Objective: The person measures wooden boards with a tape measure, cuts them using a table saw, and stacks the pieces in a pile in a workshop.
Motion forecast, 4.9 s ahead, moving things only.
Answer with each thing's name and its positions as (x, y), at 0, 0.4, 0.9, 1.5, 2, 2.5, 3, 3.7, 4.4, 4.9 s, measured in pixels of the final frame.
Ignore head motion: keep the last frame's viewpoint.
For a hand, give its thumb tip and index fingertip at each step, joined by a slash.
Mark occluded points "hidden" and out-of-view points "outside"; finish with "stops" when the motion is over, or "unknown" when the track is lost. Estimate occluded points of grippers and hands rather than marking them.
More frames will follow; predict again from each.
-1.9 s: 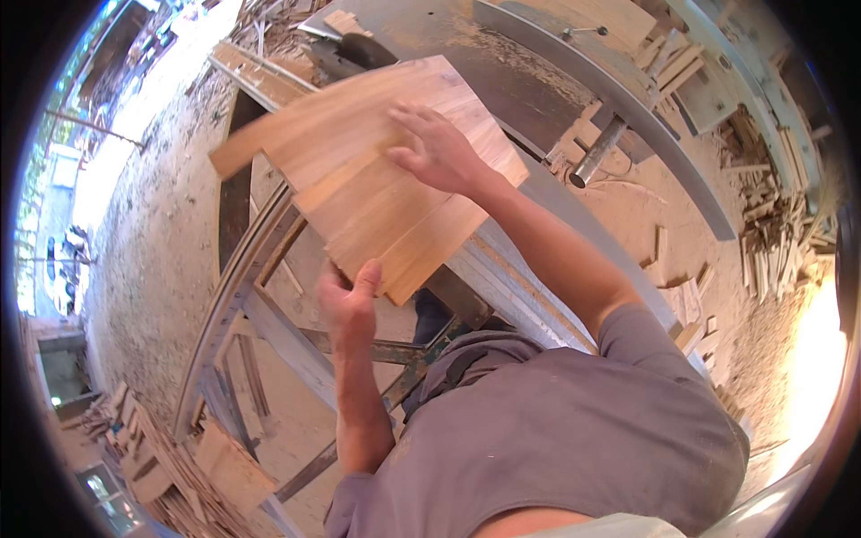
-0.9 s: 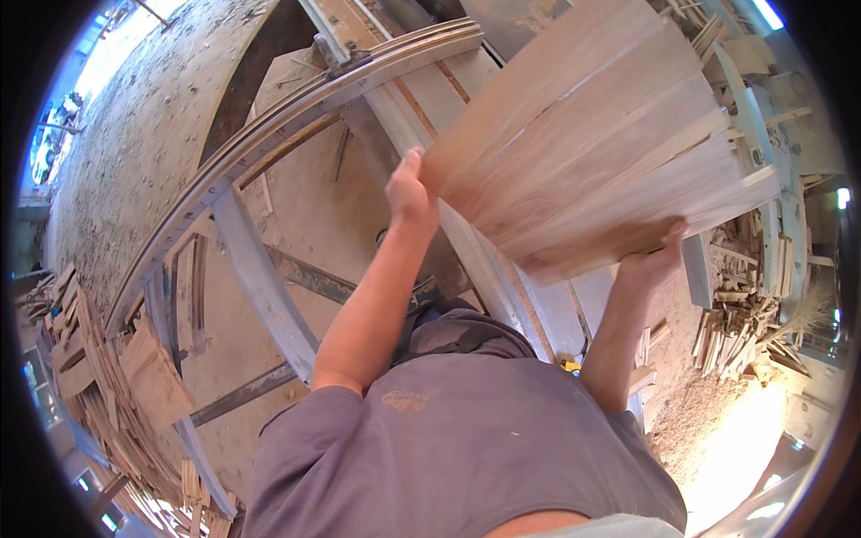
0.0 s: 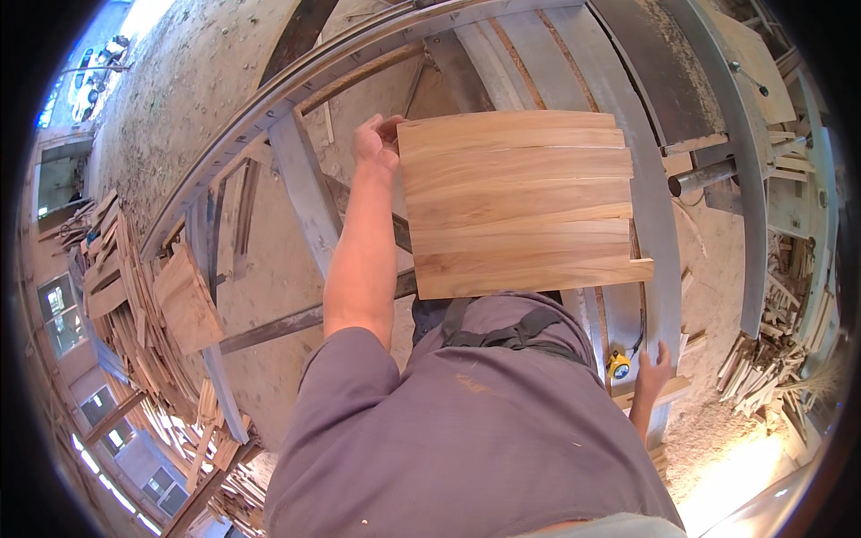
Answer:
glued wooden panel: (518, 204) (532, 193) stops
yellow tape measure: (619, 364) (617, 364) (607, 300) (549, 212) (630, 123) (619, 119) (609, 114) stops
left hand: (379, 117)/(390, 117) (376, 142)/(364, 130) (563, 271)/(574, 255) (489, 200)/(488, 165) (386, 125)/(368, 115) (390, 128)/(372, 126) (388, 126)/(376, 124) (391, 126)/(389, 127) stops
right hand: (642, 352)/(658, 343) (598, 380)/(629, 365) (578, 315)/(598, 287) (528, 223)/(534, 206) (627, 124)/(621, 113) (607, 121)/(610, 110) (599, 121)/(598, 110) (601, 121)/(596, 114) (603, 116)/(603, 114) (600, 114)/(602, 111)

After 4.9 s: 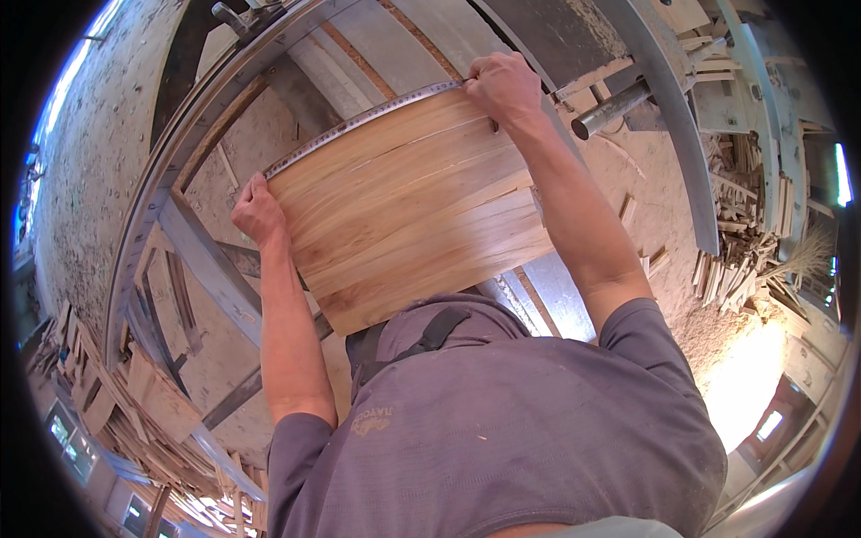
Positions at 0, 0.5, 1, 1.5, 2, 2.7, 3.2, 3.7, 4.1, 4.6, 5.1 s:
glued wooden panel: (404, 204) (409, 194) (403, 105) (413, 67) (409, 46) (415, 37) (415, 34) (404, 30) (392, 23) (388, 32) (383, 23)
yellow tape measure: (468, 83) (506, 208) (519, 234) (531, 258) (541, 280) stops
saw sliding table with crosscut fence: (186, 141) (186, 141) (186, 141) (186, 141) (186, 141) (186, 141) (186, 141) (186, 141) (186, 141) (186, 141) (181, 124)
left hand: (258, 174)/(257, 174) (286, 227)/(304, 221) (277, 142)/(293, 137) (288, 117)/(302, 120) (298, 112)/(285, 122) (320, 101)/(290, 101) (325, 96)/(287, 101) (328, 92)/(287, 94) (327, 90)/(284, 85) (267, 81)/(231, 87) (218, 45)/(217, 53)
right hand: (470, 82)/(474, 78) (489, 211)/(494, 186) (516, 273)/(526, 245) (446, 176)/(440, 127) (456, 148)/(443, 101) (458, 148)/(447, 103) (447, 151)/(440, 97) (437, 145)/(432, 83) (425, 134)/(431, 80) (431, 136)/(427, 70) (426, 126)/(418, 60)

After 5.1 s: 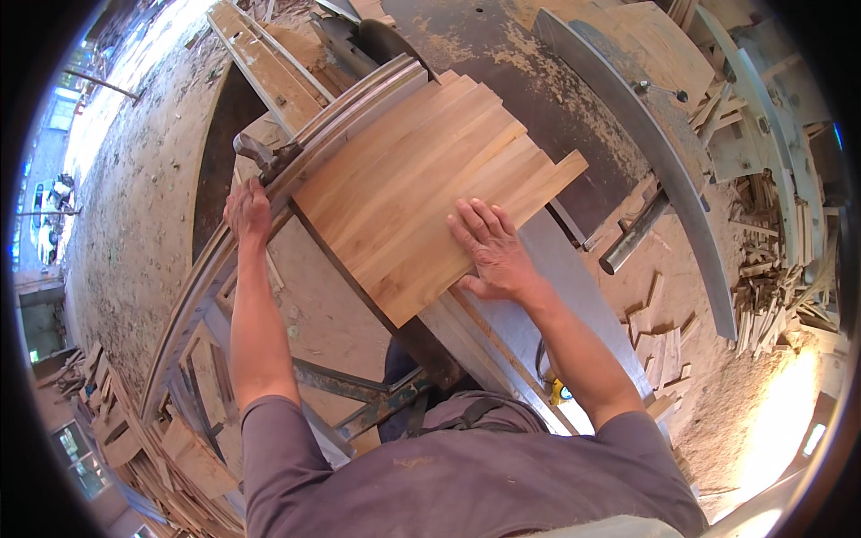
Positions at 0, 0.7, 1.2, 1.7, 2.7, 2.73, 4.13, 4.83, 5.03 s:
glued wooden panel: (417, 195) (372, 149) (341, 116) (325, 109) (394, 181) (396, 182) (429, 228) (439, 306) (439, 306)
yellow tape measure: (558, 391) (558, 391) (558, 391) (558, 391) (558, 391) (558, 391) (558, 391) (575, 398) (566, 383)
saw sliding table with crosscut fence: (226, 242) (216, 201) (202, 172) (194, 169) (229, 230) (228, 231) (240, 244) stops
left hand: (255, 179)/(255, 182) (238, 136)/(237, 141) (229, 105)/(226, 110) (230, 98)/(221, 105) (281, 177)/(252, 159) (287, 184)/(255, 164) (427, 333)/(381, 300) (393, 367)/(371, 347) (483, 383)/(486, 356)
right hand: (463, 281)/(452, 219) (425, 225)/(409, 164) (392, 176)/(374, 120) (383, 165)/(363, 110) (460, 255)/(443, 189) (463, 259)/(446, 192) (541, 244)/(559, 210) (564, 413)/(574, 387) (551, 396)/(563, 369)

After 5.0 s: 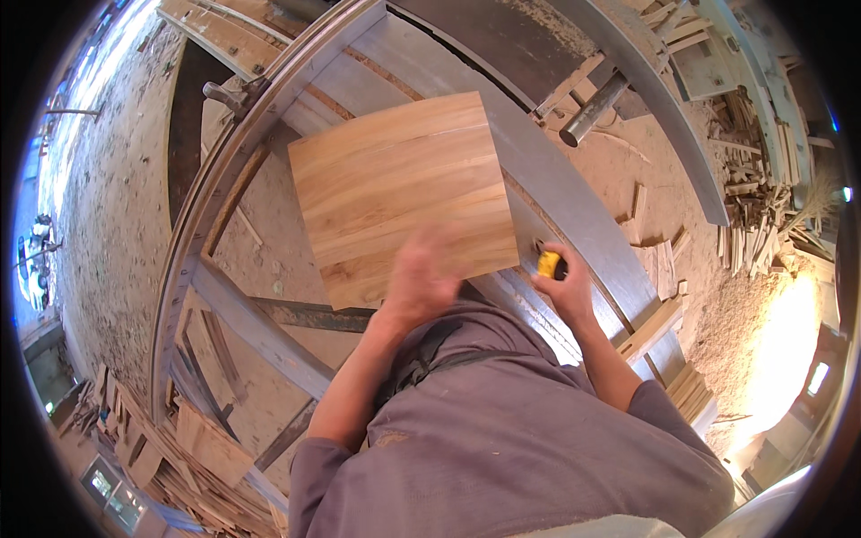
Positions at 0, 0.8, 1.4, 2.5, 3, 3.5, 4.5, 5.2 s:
glued wooden panel: (404, 195) (404, 195) (404, 195) (404, 195) (396, 192) (393, 178) (380, 108) (378, 101)
yellow tape measure: (550, 265) (421, 217) (485, 126) (509, 87) (509, 96) (586, 227) hidden hidden
left hand: (455, 259)/(453, 227) (425, 222)/(429, 207) (311, 166)/(302, 152) (282, 155)/(266, 159) (299, 200)/(292, 202) (315, 237)/(332, 236) (396, 232)/(349, 203) (388, 230)/(337, 202)
right hand: (536, 280)/(544, 250) (437, 237)/(433, 192) (488, 142)/(479, 122) (510, 91)/(506, 87) (507, 105)/(502, 100) (572, 233)/(581, 214) (449, 177)/(429, 126) (441, 173)/(424, 129)

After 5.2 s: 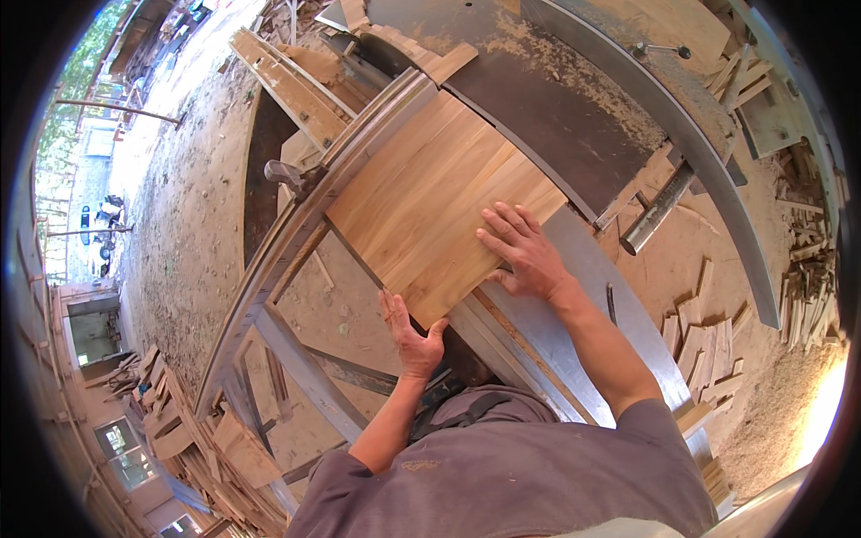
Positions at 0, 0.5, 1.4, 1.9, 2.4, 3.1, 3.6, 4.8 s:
glued wooden panel: (437, 202) (433, 203) (422, 206) (420, 214) (426, 211) (424, 209) (423, 207) (405, 219)
saw sliding table with crosscut fence: (280, 249) (280, 249) (267, 260) (258, 276) (268, 269) (271, 260) (263, 276) (263, 276)
metal flip stop: (293, 178) (293, 178) (293, 178) (293, 178) (286, 168) (283, 168) (292, 165) (280, 200)
left hand: (442, 321)/(396, 292) (443, 320)/(398, 290) (443, 310)/(399, 283) (443, 312)/(408, 285) (326, 167)/(322, 161) (322, 165)/(322, 163) (320, 166)/(317, 171) (266, 182)/(253, 180)
right hand: (496, 276)/(481, 234) (493, 277)/(477, 227) (487, 268)/(473, 214) (490, 256)/(489, 212) (472, 236)/(465, 205) (467, 237)/(462, 205) (466, 239)/(462, 207) (472, 235)/(465, 203)

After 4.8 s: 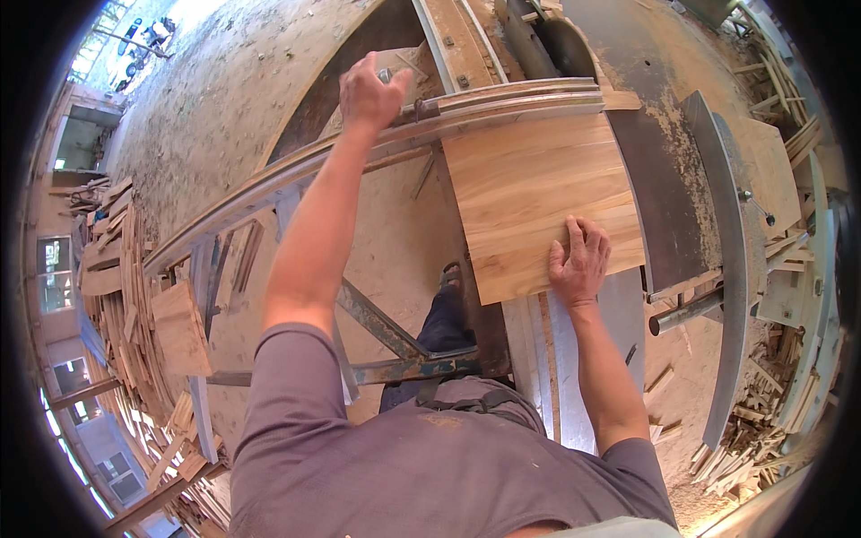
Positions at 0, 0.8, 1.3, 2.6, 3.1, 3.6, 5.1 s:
metal flip stop: (404, 101) (402, 140) (427, 131) stops
left hand: (404, 74)/(387, 63) (385, 128)/(388, 114) (411, 118)/(417, 106) (418, 125)/(423, 108) (417, 127)/(423, 110) (417, 127)/(422, 109) (443, 156)/(422, 108)
right hand: (559, 246)/(572, 217) (560, 247)/(573, 217) (560, 249)/(573, 218) (454, 111)/(449, 101) (448, 93)/(442, 87) (453, 107)/(455, 97) (569, 254)/(582, 229)

